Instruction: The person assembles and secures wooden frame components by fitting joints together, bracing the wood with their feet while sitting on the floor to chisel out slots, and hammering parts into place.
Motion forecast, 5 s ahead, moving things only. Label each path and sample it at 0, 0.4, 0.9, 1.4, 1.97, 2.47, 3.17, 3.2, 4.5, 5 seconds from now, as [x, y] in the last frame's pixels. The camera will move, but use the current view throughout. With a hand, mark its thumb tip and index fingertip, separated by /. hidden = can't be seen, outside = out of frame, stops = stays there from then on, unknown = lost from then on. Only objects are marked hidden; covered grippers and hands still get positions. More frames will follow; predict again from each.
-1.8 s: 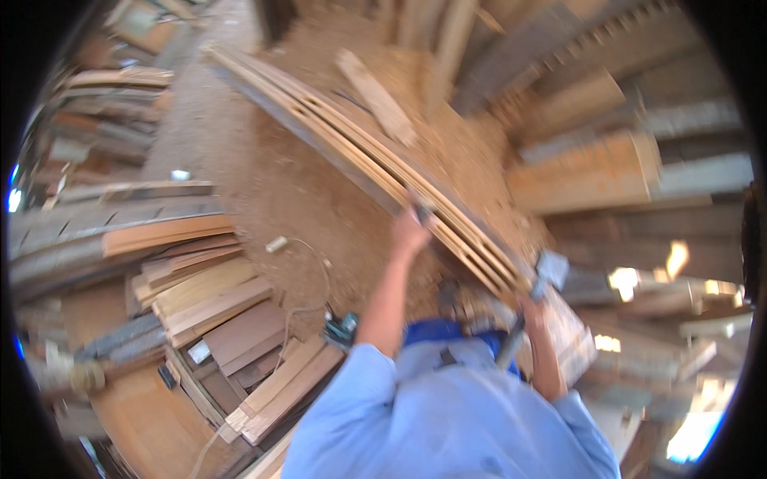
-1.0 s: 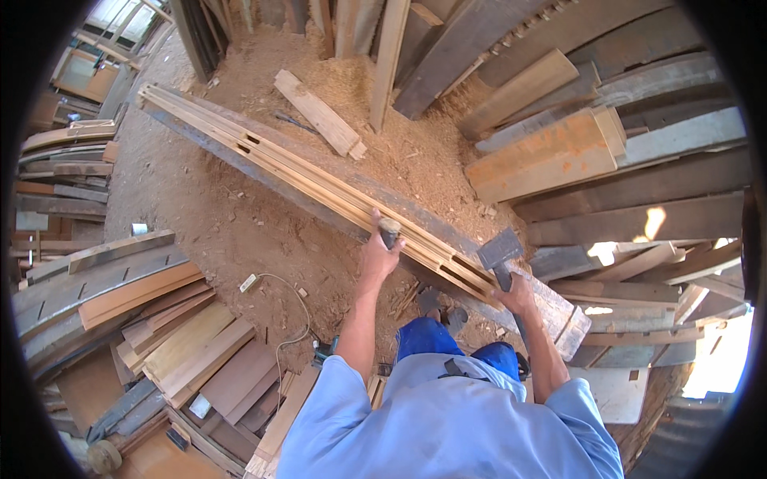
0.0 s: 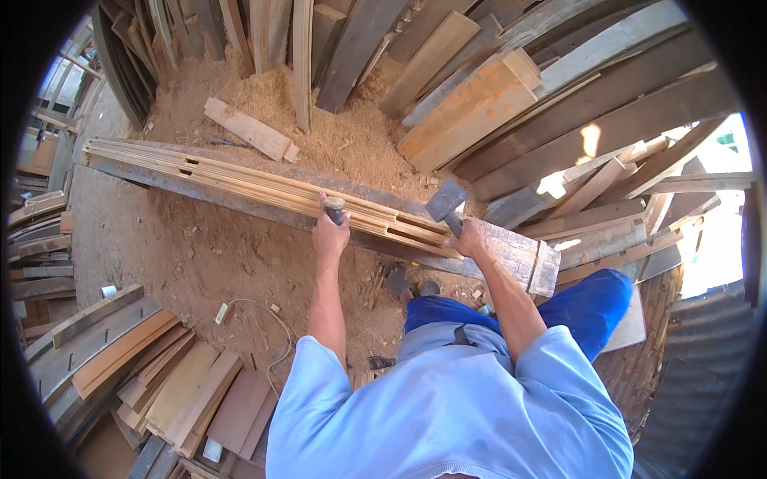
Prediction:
wooden-handled chisel: [334, 211] [338, 204] [335, 212] [363, 255] [409, 238] [403, 256] [377, 196] [378, 200] [393, 204] [386, 194]
metal hatchet with dark handle: [454, 222] [437, 199] [379, 185] [390, 198] [432, 158] [530, 160] [582, 119] [582, 118] [436, 165] [494, 103]
left hand: [349, 215]/[320, 192] [351, 209]/[316, 191] [346, 209]/[322, 211] [378, 241]/[369, 247] [423, 239]/[412, 244] [417, 247]/[397, 252] [386, 187]/[382, 189] [387, 187]/[383, 189] [401, 186]/[383, 181] [396, 184]/[382, 179]
right hand: [447, 243]/[463, 229] [432, 219]/[446, 205] [378, 204]/[379, 198] [392, 218]/[383, 209] [428, 190]/[410, 170] [537, 200]/[501, 172] [578, 137]/[550, 102] [579, 136]/[550, 101] [455, 181]/[445, 161] [480, 136]/[475, 119]

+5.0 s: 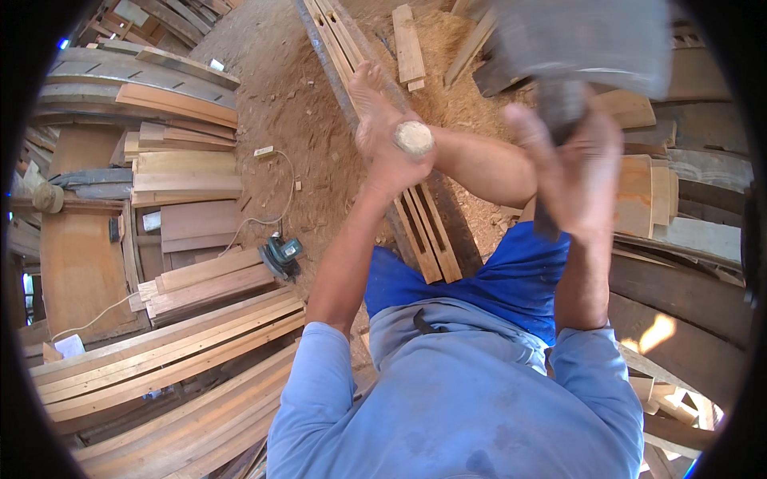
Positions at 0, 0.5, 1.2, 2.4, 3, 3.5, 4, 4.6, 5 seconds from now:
wooden-handled chisel: [412, 141] [411, 136] [409, 152] [366, 153] [404, 143] [405, 142] [427, 158] [396, 193] [385, 147]
metal hatchet with dark handle: [566, 90] [591, 73] [455, 128] [451, 136] [584, 110] [577, 89] [538, 108] [423, 177] [534, 141]
left hand: [429, 143]/[421, 126] [429, 137]/[418, 119] [430, 151]/[420, 140] [394, 127]/[389, 117] [422, 141]/[407, 126] [426, 144]/[409, 126] [447, 162]/[438, 154] [417, 182]/[413, 163] [404, 145]/[397, 134]
right hand: [513, 108]/[531, 98] [526, 74]/[547, 68] [459, 149]/[472, 128] [451, 179]/[447, 140] [534, 120]/[546, 117] [525, 97]/[540, 84] [514, 137]/[519, 112] [442, 185]/[446, 165] [503, 183]/[505, 137]

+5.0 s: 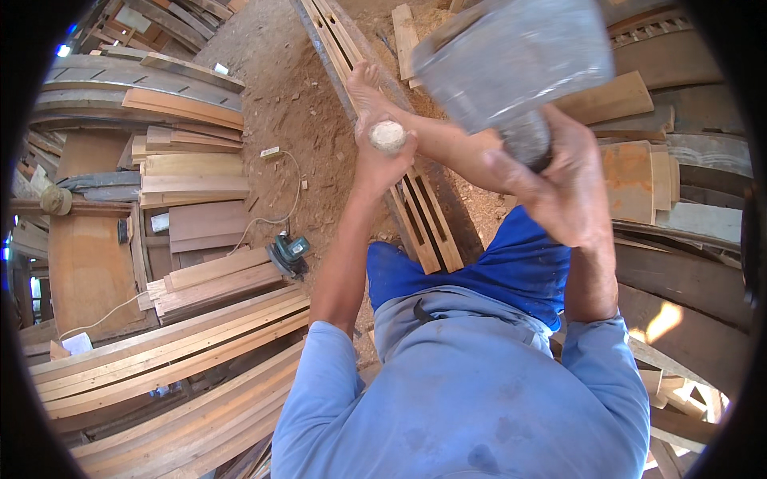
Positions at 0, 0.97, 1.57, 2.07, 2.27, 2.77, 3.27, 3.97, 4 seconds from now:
wooden-handled chisel: [387, 139] [393, 185] [383, 152] [428, 172] [412, 176] [397, 205] [393, 126] [387, 132] [389, 132]
metal hatchet with dark handle: [521, 120] [442, 122] [501, 128] [474, 148] [505, 108] [424, 188] [603, 119] [625, 127] [626, 127]
left hand: [405, 137]/[398, 127] [418, 181]/[411, 179] [405, 152]/[397, 140] [443, 170]/[436, 164] [433, 179]/[431, 163] [421, 193]/[417, 177] [421, 119]/[408, 119] [412, 128]/[402, 127] [413, 128]/[402, 127]
right hand: [493, 160]/[494, 118] [447, 160]/[454, 134] [482, 171]/[487, 139] [488, 173]/[497, 152] [478, 148]/[488, 122] [446, 198]/[447, 180] [541, 133]/[552, 118] [563, 120]/[578, 117] [564, 120]/[579, 117]

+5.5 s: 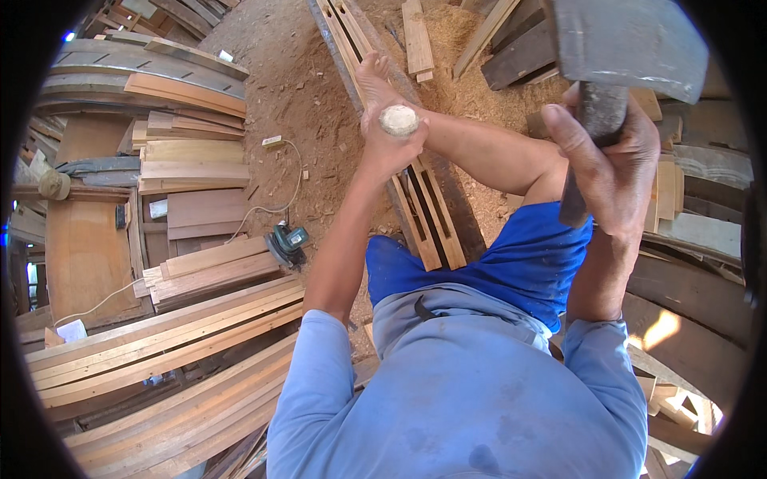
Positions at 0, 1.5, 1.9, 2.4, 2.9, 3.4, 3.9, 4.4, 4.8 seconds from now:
wooden-handled chisel: [398, 123] [424, 144] [401, 172] [403, 146] [404, 121] [425, 156] [436, 148] [415, 149] [411, 165]
metal hatchet with dark handle: [605, 98] [448, 127] [419, 152] [421, 148] [604, 100] [474, 129] [475, 131] [496, 106] [470, 121]
left hand: [419, 121]/[410, 122] [442, 138]/[431, 133] [424, 159]/[418, 154] [424, 148]/[418, 128] [422, 119]/[415, 115] [442, 167]/[439, 148] [455, 152]/[450, 131] [438, 149]/[430, 143] [432, 167]/[430, 156]
right hand: [551, 114]/[565, 100] [454, 138]/[463, 109] [440, 163]/[437, 140] [441, 182]/[433, 148] [554, 117]/[568, 106] [480, 153]/[490, 129] [478, 162]/[496, 139] [492, 146]/[497, 111] [471, 153]/[478, 126]

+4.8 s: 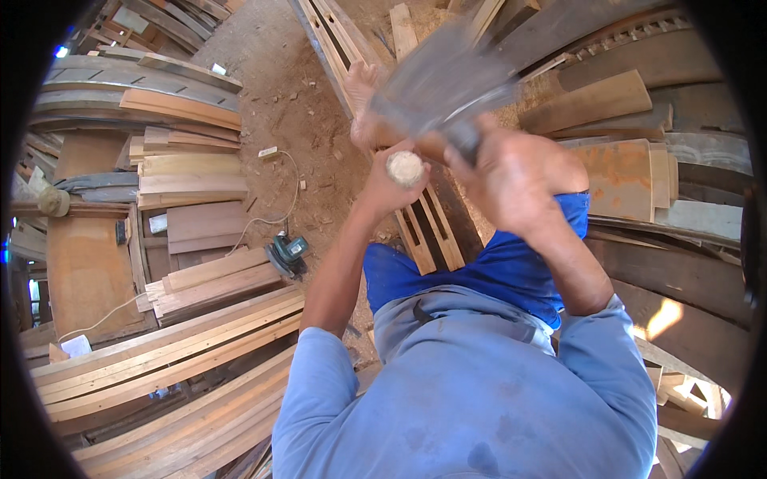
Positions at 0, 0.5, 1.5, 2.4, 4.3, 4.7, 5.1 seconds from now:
wooden-handled chisel: [404, 170] [400, 190] [402, 182] [432, 188] hidden [368, 172] [387, 136]
metal hatchet with dark handle: [458, 123] [426, 172] [439, 156] [457, 175] [414, 200] [419, 159] [542, 82]
left hand: [425, 171]/[422, 160] [415, 173]/[409, 166] [426, 180]/[424, 172] [446, 177]/[444, 161] [400, 195]/[393, 179] [396, 165]/[391, 154] [413, 137]/[396, 119]
right hand: [460, 155]/[466, 128] [443, 193]/[444, 166] [457, 176]/[457, 154] [477, 191]/[478, 167] [436, 222]/[435, 195] [435, 182]/[430, 147] [500, 113]/[506, 82]

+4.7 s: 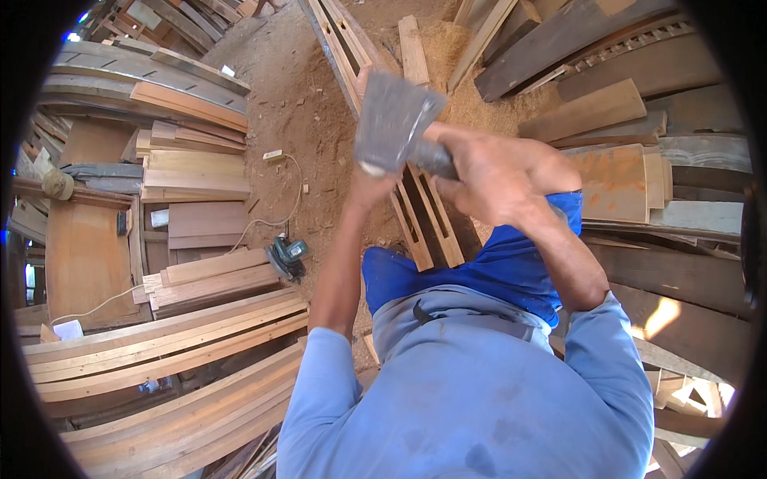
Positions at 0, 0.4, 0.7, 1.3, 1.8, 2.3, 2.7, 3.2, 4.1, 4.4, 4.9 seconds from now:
wooden-handled chisel: [374, 168] [394, 134] [390, 135] [391, 167] [386, 160] [386, 160] [329, 137] [479, 241] [441, 252] [291, 206] [292, 266]
metal hatchet with dark handle: [425, 150] [537, 76] [554, 77] [441, 102] [409, 125] [410, 141] [464, 163] [482, 191] [432, 169] [258, 148] [283, 234]
left hand: [401, 162]/[397, 152] [419, 135]/[403, 119] [408, 137]/[393, 122] [411, 174]/[408, 149] [412, 159]/[402, 127] [409, 161]/[397, 130] [365, 120]/[351, 125] [476, 254]/[461, 214] [429, 261]/[429, 250] [290, 206]/[294, 205] [292, 260]/[304, 247]
right hand: [440, 171]/[436, 140] [500, 103]/[505, 77] [511, 103]/[525, 93] [446, 131]/[447, 98] [427, 150]/[423, 118] [438, 172]/[433, 146] [444, 197]/[448, 184] [474, 215]/[467, 209] [417, 204]/[422, 192] [257, 185]/[281, 173] [280, 251]/[289, 242]

